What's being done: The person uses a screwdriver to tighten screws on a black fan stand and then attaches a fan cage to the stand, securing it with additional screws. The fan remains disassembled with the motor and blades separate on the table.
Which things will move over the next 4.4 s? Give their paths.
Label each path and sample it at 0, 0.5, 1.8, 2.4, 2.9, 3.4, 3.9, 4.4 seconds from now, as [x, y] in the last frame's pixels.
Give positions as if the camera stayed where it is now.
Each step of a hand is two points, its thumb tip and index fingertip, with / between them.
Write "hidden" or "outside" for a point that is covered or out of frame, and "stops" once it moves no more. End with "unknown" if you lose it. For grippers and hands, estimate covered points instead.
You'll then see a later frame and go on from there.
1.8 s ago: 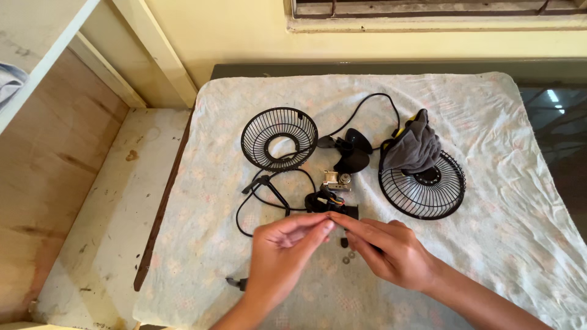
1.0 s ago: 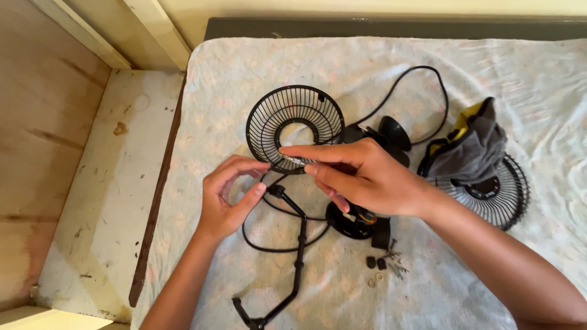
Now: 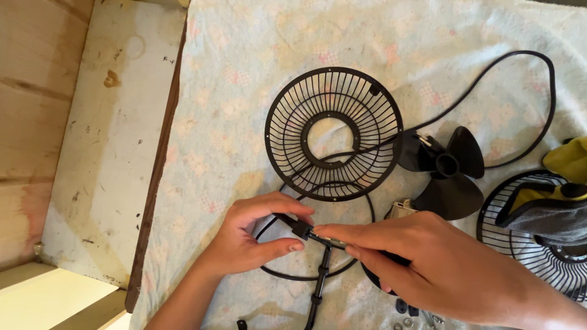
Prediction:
black-handled screwdriver: [347, 247] [342, 251] [337, 255] [334, 250] [334, 251] [336, 246] [352, 236] [347, 239]
black U-shaped fan stand: [321, 280] [318, 284] [313, 291] [312, 289] [313, 290] stops
small silver screw: [311, 236] [306, 239] [306, 244] [307, 241] [306, 240] [313, 239] [328, 236] [320, 238]
left hand: [303, 247]/[308, 213] [298, 248]/[304, 224] [298, 248]/[305, 227] stops
right hand: [358, 259]/[318, 233] [354, 264]/[316, 238] [340, 263]/[314, 242] [343, 249]/[308, 237] [341, 248]/[309, 240] [340, 250]/[311, 237] [342, 247]/[343, 231] [336, 249]/[336, 234]

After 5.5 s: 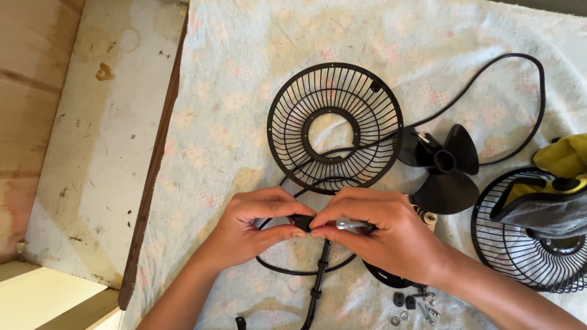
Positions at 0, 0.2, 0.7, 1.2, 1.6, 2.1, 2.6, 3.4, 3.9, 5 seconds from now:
black-handled screwdriver: [358, 225] [357, 223] [356, 230] [359, 227] [357, 221] [362, 213] [364, 214] [358, 220] [377, 218] [355, 237]
right hand: [322, 233]/[316, 221] [321, 231]/[316, 220] [324, 234]/[315, 222] [319, 228]/[321, 215] [318, 228]/[321, 217] [319, 226]/[315, 212] [319, 225]/[319, 215] [316, 227]/[319, 214] [357, 230]/[341, 199] [359, 249]/[322, 219]

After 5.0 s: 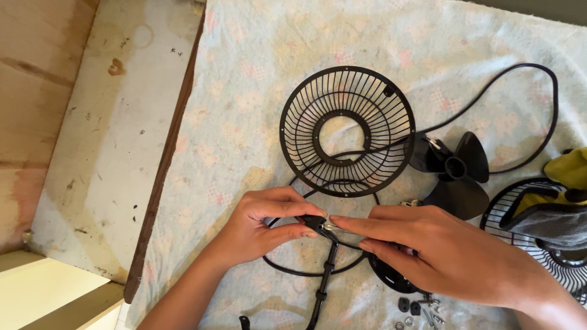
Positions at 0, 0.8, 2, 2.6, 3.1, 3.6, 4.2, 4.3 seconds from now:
black-handled screwdriver: [363, 237] [359, 238] [355, 240] [332, 229] [328, 228] [323, 227] [341, 223] [341, 224]
right hand: [368, 250]/[330, 218] [361, 242]/[328, 222] [357, 250]/[323, 222] [375, 263]/[342, 223] [369, 255]/[337, 222] [378, 256]/[357, 238] [417, 271]/[382, 235] [404, 269]/[367, 231]

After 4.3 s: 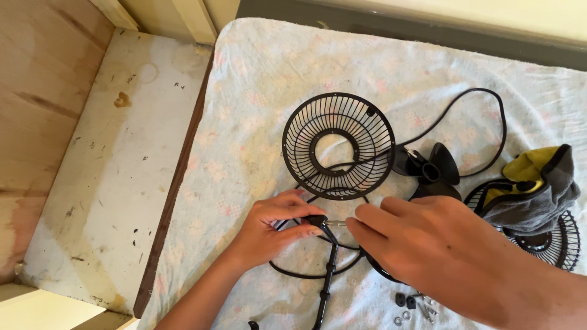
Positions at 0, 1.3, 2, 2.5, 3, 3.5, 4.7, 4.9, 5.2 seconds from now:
black-handled screwdriver: [344, 223] [364, 230] [352, 227] [345, 228] [359, 230] [365, 227] [351, 227] stops
right hand: [400, 257]/[367, 228] [375, 248]/[414, 252] [369, 255]/[355, 211] [394, 231]/[353, 218] [363, 250]/[388, 242] [360, 246]/[390, 237] [371, 253]/[373, 232] [364, 241]/[377, 239] [356, 225]/[375, 250]

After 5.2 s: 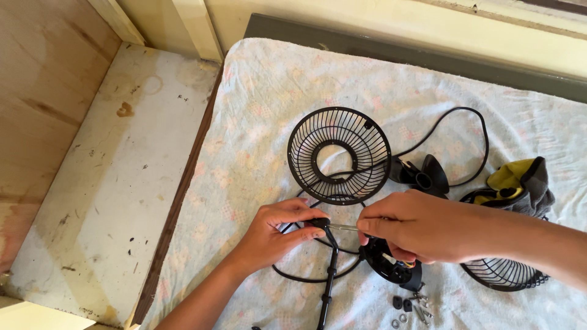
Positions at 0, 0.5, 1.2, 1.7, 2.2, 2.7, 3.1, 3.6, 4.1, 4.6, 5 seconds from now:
right hand: [359, 227]/[376, 251] [375, 251]/[366, 219] [410, 250]/[363, 224] [365, 229]/[357, 249] [419, 260]/[374, 236] [407, 243]/[360, 222] [375, 245]/[359, 230] [368, 230]/[350, 231] [404, 240]/[368, 216] [413, 245]/[373, 226] [373, 245]/[382, 243]

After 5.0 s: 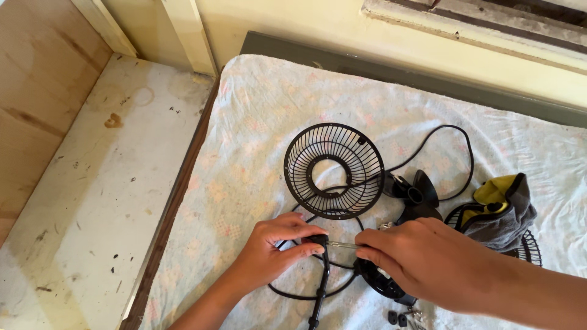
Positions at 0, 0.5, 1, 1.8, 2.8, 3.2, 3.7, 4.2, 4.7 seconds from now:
right hand: [364, 257]/[371, 255] [368, 254]/[371, 251] [394, 244]/[352, 235] [356, 239]/[353, 268] [404, 250]/[363, 233] [371, 260]/[395, 262] [362, 245]/[375, 269] [406, 249]/[367, 231] [371, 264]/[391, 252]

